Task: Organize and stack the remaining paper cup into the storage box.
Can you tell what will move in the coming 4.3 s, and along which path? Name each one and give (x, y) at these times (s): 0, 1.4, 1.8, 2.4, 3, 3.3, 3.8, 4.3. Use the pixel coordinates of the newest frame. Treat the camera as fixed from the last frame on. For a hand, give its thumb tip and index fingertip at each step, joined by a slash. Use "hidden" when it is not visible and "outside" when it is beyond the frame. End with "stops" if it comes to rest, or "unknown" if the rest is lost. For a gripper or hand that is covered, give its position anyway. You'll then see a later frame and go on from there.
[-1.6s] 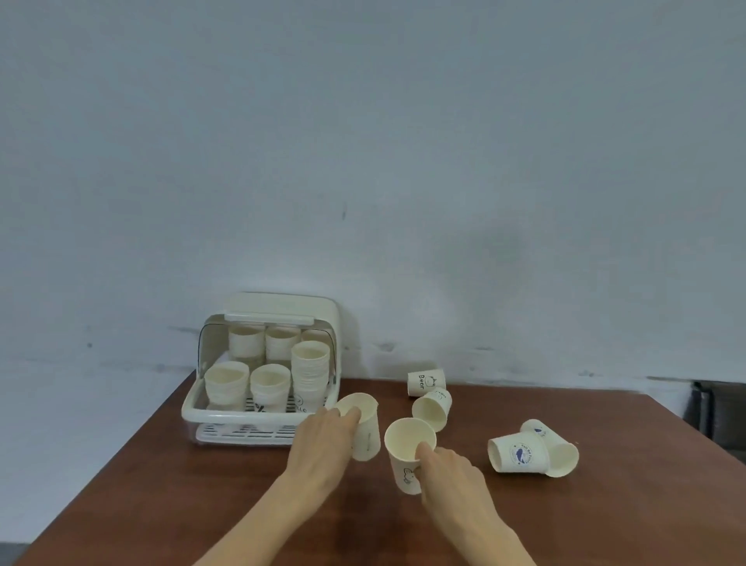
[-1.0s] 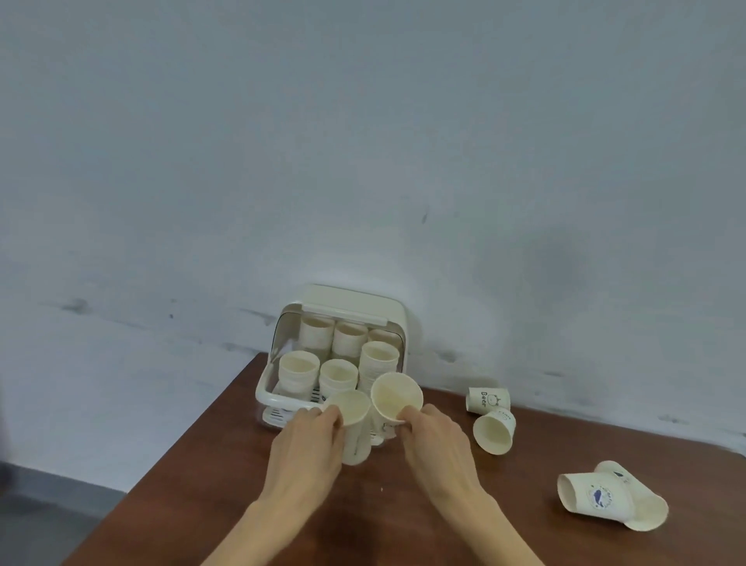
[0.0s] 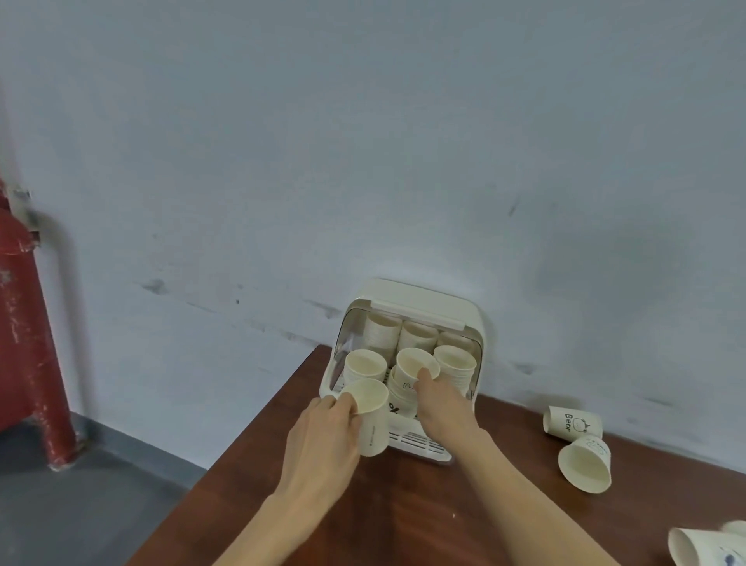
white paper cup with small lettering: (369, 415) (368, 365) stops
white paper cup with black drawing: (586, 463) (586, 463) (586, 463) (586, 463) (586, 463) (586, 463) (590, 456) (609, 470)
left hand: (358, 404)/(357, 405) (354, 371)/(354, 379) (391, 394)/(391, 391) (506, 461)/(501, 452) (609, 522)/(599, 511) (624, 513)/(618, 514) (622, 486)/(607, 483) (605, 480)/(614, 478)
right hand: (424, 389)/(422, 383) (422, 407)/(423, 381) (446, 426)/(444, 377) (561, 489)/(567, 448) outside/(703, 529) outside/(732, 553) outside outside

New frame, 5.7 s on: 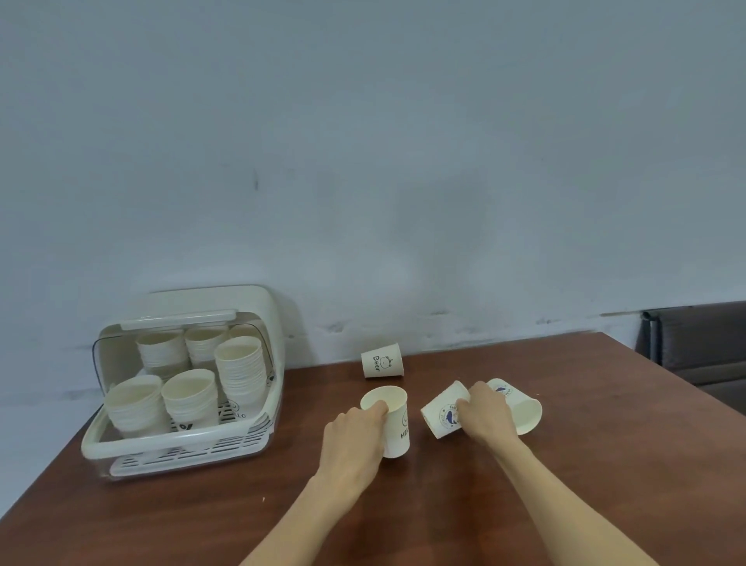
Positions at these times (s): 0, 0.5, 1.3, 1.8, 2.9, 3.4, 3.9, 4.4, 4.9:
white paper cup with black drawing: (389, 420) (344, 422) (202, 425) (117, 452) (107, 355) (136, 381) stops
paper cup with blue whale logo: (446, 410) (419, 402) (265, 397) (175, 351) (187, 388) stops
left hand: (373, 419)/(378, 416) (328, 420)/(333, 415) (173, 416)/(177, 434) (73, 442)/(86, 458) (64, 360)/(82, 365) (98, 395)/(112, 393) (109, 420)/(123, 386) (160, 423)/(171, 381) (290, 403)/(297, 367)
right hand: (468, 401)/(470, 404) (434, 396)/(425, 393) (273, 388)/(272, 390) (183, 344)/(183, 346) (192, 403)/(192, 399) (194, 406)/(192, 385) (196, 414)/(192, 369) (256, 401)/(251, 378) (387, 397)/(390, 375)

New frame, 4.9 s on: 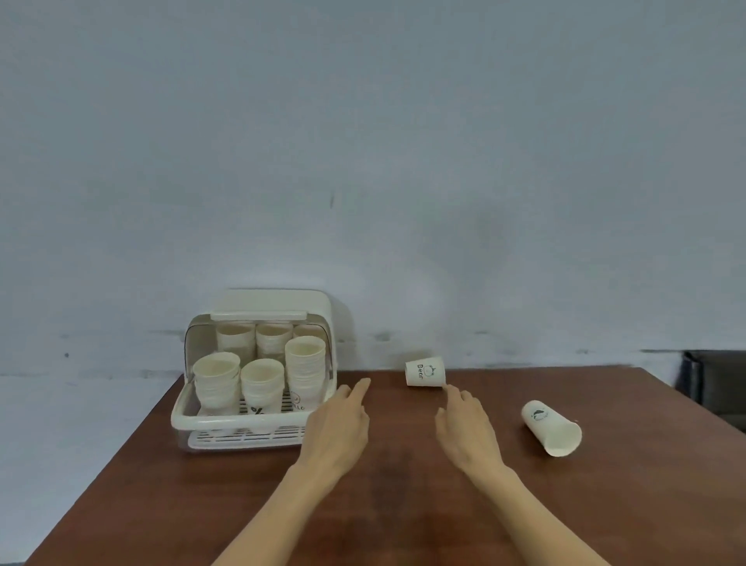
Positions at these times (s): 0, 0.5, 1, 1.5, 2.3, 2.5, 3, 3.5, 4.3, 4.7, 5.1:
paper cup with Deer print: (425, 372) (425, 372) (425, 372) (425, 372) (427, 363) (419, 369) (390, 383) (342, 376) (210, 336) (211, 332) (212, 369)
paper cup with blue whale logo: (551, 428) (551, 428) (549, 424) (503, 395) (473, 391) (471, 392) (453, 387) (417, 367) (339, 355) (331, 352) (307, 355)
left hand: (362, 399)/(367, 367) (430, 412)/(439, 384) (443, 419)/(452, 392) (435, 394)/(441, 378) (415, 384)/(427, 366) (407, 386)/(415, 366) (377, 384)/(381, 370) (335, 371)/(330, 370) (192, 368)/(192, 357) (196, 363)/(197, 352) (194, 391)/(203, 373)
right hand: (444, 404)/(445, 384) (531, 447)/(540, 443) (536, 438)/(539, 438) (512, 411)/(510, 407) (481, 419)/(482, 408) (484, 418)/(481, 412) (468, 435)/(467, 416) (431, 395)/(433, 395) (359, 398)/(352, 385) (348, 389)/(340, 377) (322, 392)/(313, 380)

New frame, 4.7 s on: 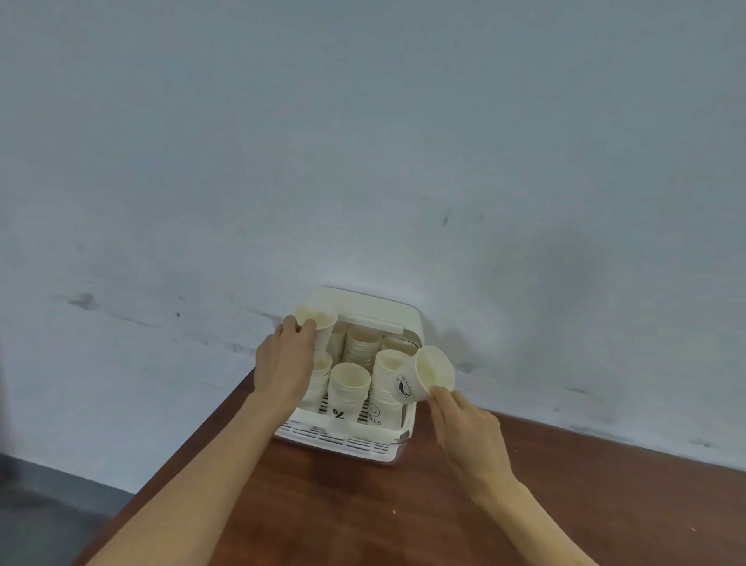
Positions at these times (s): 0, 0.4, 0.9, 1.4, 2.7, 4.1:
paper cup with Deer print: (316, 328) (309, 363) stops
paper cup with blue whale logo: (423, 375) (397, 371) (361, 353) (349, 372) stops
clear storage box lid with white handle: (365, 323) (365, 323) (365, 323) (365, 323) (351, 328) (342, 385)
left hand: (297, 354)/(300, 344) (289, 381)/(298, 364) (304, 388)/(306, 364) (311, 377)/(306, 346) (301, 336)/(317, 316) (281, 444)/(297, 410)
right hand: (440, 420)/(436, 406) (412, 415)/(408, 401) (379, 379)/(376, 376) (372, 391)/(362, 388) (403, 353)/(388, 334) (385, 434)/(371, 415)

